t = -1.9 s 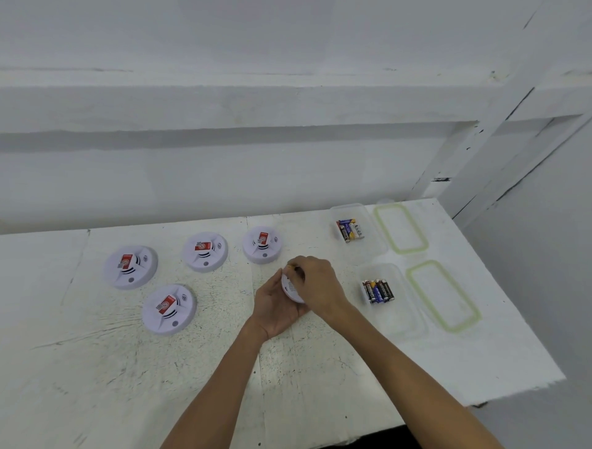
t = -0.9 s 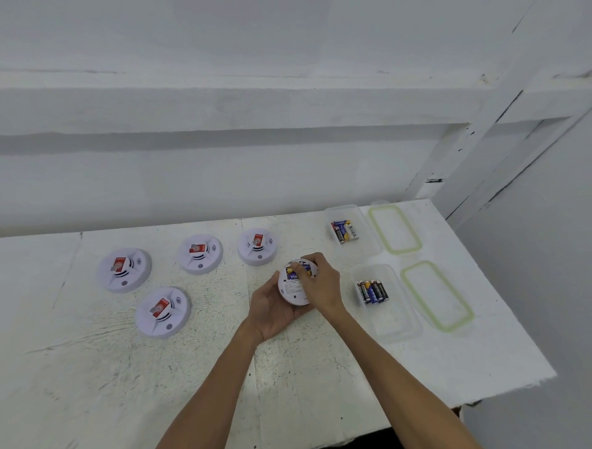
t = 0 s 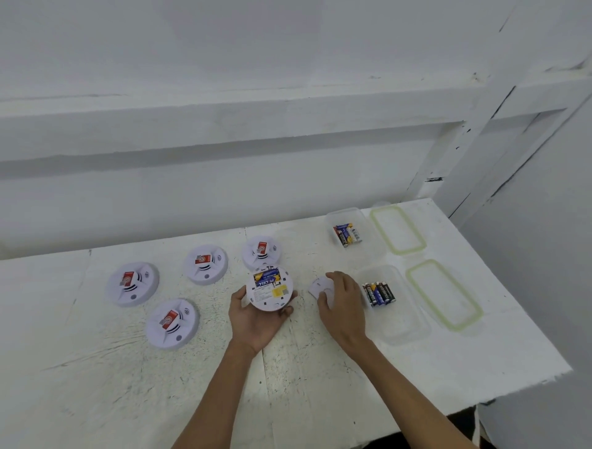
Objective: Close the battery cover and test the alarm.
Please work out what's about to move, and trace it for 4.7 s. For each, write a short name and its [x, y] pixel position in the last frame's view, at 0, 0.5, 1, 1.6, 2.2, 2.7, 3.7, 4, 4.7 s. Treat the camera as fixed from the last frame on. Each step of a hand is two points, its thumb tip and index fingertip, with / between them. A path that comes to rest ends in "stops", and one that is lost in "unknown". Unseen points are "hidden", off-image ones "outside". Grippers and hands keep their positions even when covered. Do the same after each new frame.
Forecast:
round white smoke alarm: [270, 288] [274, 288] [276, 287] [283, 289] [281, 296] [280, 296] [280, 295] [282, 295] [285, 292]
white alarm back cover plate: [320, 288] [321, 290] [321, 285] [305, 278] [284, 291] [282, 292] [281, 291] [284, 290] [286, 288]
left hand: [251, 286]/[279, 280] [252, 278]/[286, 278] [258, 283]/[288, 278] [263, 281]/[289, 278] [266, 288]/[286, 282] [264, 293]/[285, 282] [277, 284]/[277, 273] [273, 283]/[274, 275] [277, 287]/[277, 273]
right hand: [323, 294]/[328, 276] [315, 304]/[328, 284] [312, 290]/[328, 274] [297, 288]/[311, 262] [278, 300]/[296, 273] [276, 301]/[288, 271] [281, 315]/[294, 279] [281, 315]/[296, 280] [290, 308]/[302, 276]

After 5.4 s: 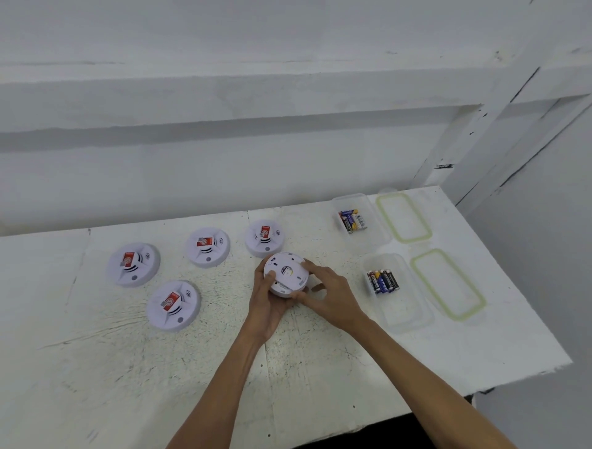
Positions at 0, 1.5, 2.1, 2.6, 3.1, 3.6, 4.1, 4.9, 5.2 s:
round white smoke alarm: [286, 277] [289, 280] [294, 276] [308, 268] [310, 272] stops
left hand: [278, 271]/[277, 259] [279, 273]/[280, 265] [283, 285]/[287, 258] [303, 280]/[293, 258] [308, 289]/[293, 258] [307, 292]/[292, 261] [308, 292]/[293, 261] [292, 280]/[292, 263] [292, 280]/[292, 263]
right hand: [292, 293]/[303, 263] [293, 301]/[307, 270] [295, 298]/[305, 266] [324, 262]/[317, 258] [325, 273]/[315, 269] stops

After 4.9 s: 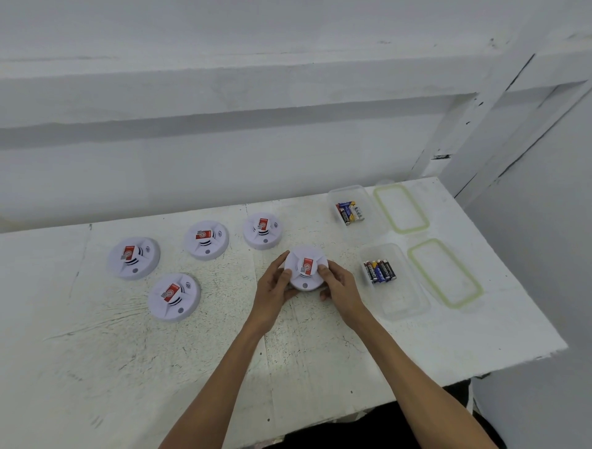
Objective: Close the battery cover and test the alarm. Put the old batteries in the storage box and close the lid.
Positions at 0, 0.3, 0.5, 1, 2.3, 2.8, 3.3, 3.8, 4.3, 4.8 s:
round white smoke alarm: [306, 268] [307, 268] [306, 267] [306, 268] [306, 268] [307, 268] [293, 270] [264, 276] [263, 276] [258, 275]
left hand: [290, 271]/[290, 254] [290, 271]/[290, 254] [290, 271]/[290, 255] [291, 271]/[291, 254] [290, 271]/[290, 255] [291, 271]/[290, 255] [298, 291]/[283, 258] [272, 301]/[248, 270] [270, 295]/[244, 266] [323, 260]/[332, 248]
right hand: [320, 265]/[312, 260] [321, 266]/[312, 261] [321, 265]/[312, 261] [320, 265]/[312, 260] [320, 266]/[312, 261] [320, 266]/[312, 261] [309, 264]/[310, 260] [273, 292]/[277, 261] [284, 281]/[287, 258] [359, 236]/[351, 233]

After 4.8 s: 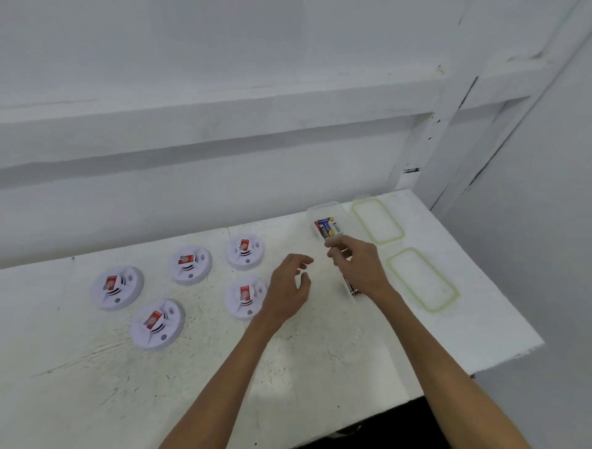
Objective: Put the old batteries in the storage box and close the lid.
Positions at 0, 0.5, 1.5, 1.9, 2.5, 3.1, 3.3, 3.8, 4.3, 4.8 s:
clear green-rimmed lid: [377, 220] [377, 220] [332, 218] [330, 223] [335, 225] stops
left hand: [304, 275]/[311, 263] [326, 235]/[317, 220] [311, 212]/[322, 218] [321, 233]/[308, 230] [324, 238]/[319, 240] [322, 230]/[314, 223] [321, 230]/[319, 229] [319, 222]/[310, 220] [317, 225]/[313, 218] [321, 221]/[319, 200]
right hand: [335, 250]/[327, 247] [398, 231]/[405, 223] [345, 235]/[343, 214] [339, 237]/[344, 224] [347, 235]/[361, 222] [346, 231]/[358, 221] [354, 223]/[359, 227] [351, 221]/[358, 223] [352, 220]/[356, 220] [350, 250]/[354, 212]

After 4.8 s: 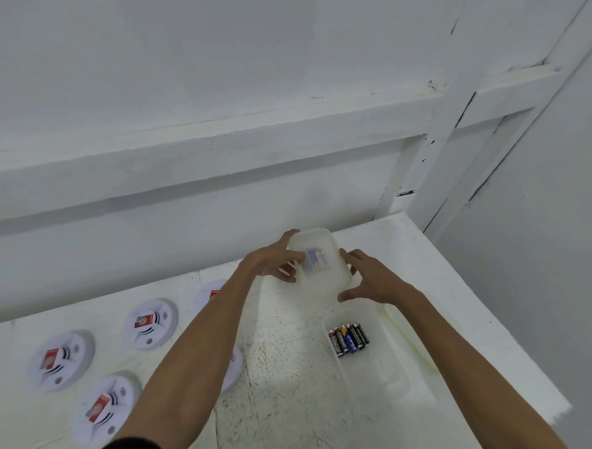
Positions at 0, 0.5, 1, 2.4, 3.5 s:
clear green-rimmed lid: [407, 337] [407, 337] [427, 345] outside outside
left hand: [303, 263]/[301, 236] [307, 261]/[300, 241] [313, 317]/[307, 310] [350, 368]/[335, 367] [349, 372]/[326, 305]
right hand: [337, 300]/[341, 250] [339, 293]/[343, 247] [416, 325]/[449, 303] [381, 359]/[388, 328] [394, 430]/[375, 341]

